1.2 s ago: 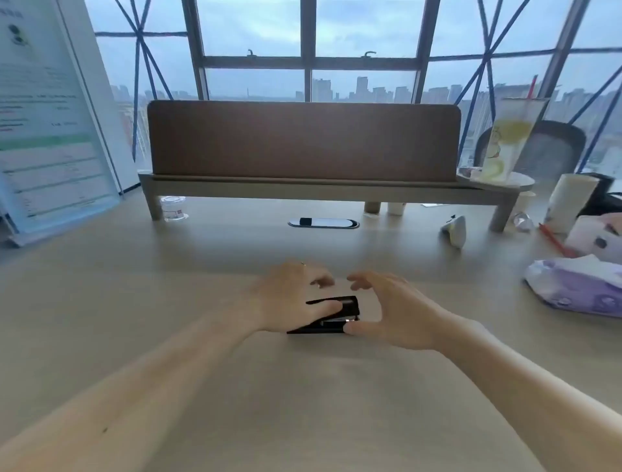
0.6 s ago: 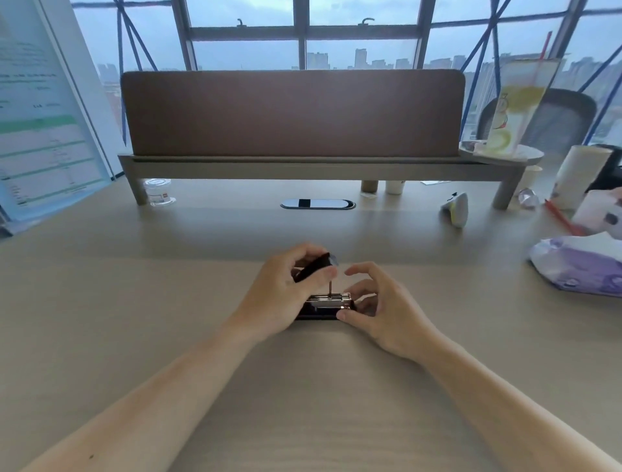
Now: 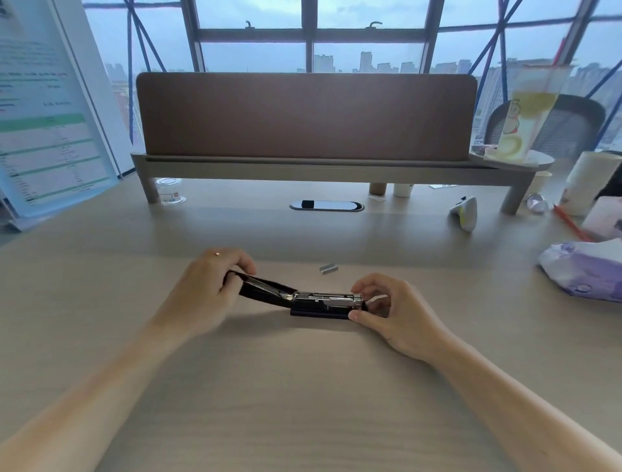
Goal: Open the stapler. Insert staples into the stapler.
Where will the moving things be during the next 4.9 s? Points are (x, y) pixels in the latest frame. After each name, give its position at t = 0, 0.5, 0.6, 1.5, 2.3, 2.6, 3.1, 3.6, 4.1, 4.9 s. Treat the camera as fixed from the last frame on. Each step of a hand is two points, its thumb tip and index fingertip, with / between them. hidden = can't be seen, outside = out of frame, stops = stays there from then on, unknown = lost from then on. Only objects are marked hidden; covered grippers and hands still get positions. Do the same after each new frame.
black stapler: (316, 304) (315, 304) (316, 304) (329, 306) (329, 306) (324, 304) (323, 308) (326, 310) (328, 311) (332, 304)
silver strip of staples: (328, 269) (328, 269) (328, 269) (366, 281) (350, 266) (338, 274) (338, 283) (344, 294) (347, 297) hidden
left hand: (230, 274)/(252, 277) (279, 309)/(289, 295) (292, 286)/(292, 285) (362, 280)/(367, 269) (347, 267)/(344, 265) (335, 274)/(333, 274) (336, 284)/(333, 283) (342, 296)/(345, 292) (342, 296)/(346, 292) (334, 304)/(328, 294)
right hand: (351, 318)/(354, 299) (350, 316)/(352, 295) (351, 316)/(352, 293) (377, 274)/(369, 280) (358, 297)/(372, 287) (355, 308)/(353, 301) (356, 305)/(356, 304) (357, 307)/(366, 297) stops

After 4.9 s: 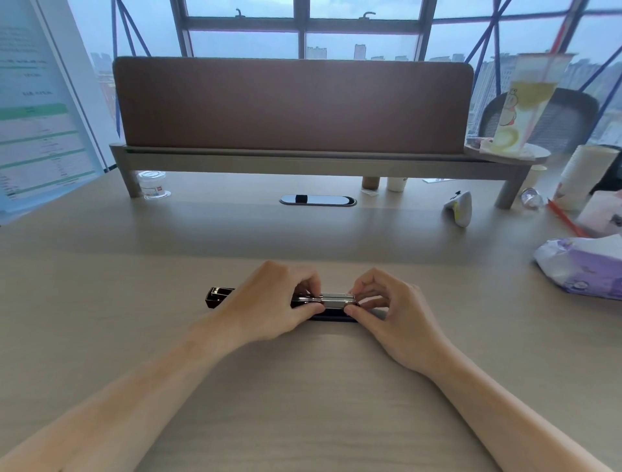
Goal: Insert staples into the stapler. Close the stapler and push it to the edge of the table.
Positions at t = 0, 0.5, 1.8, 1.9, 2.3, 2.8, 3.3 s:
black stapler: (321, 306) (304, 306) (335, 303) (334, 302) (335, 304) (319, 304) (312, 287)
left hand: (323, 305)/(317, 294) (257, 308)/(265, 294) (344, 261)/(312, 297) (343, 261)/(313, 300) (345, 262)/(312, 303) (311, 313)/(300, 291) (299, 298)/(287, 282)
right hand: (348, 308)/(356, 298) (341, 312)/(352, 292) (338, 317)/(353, 280) (338, 323)/(352, 281) (343, 323)/(353, 280) (326, 335)/(343, 269) (323, 314)/(336, 260)

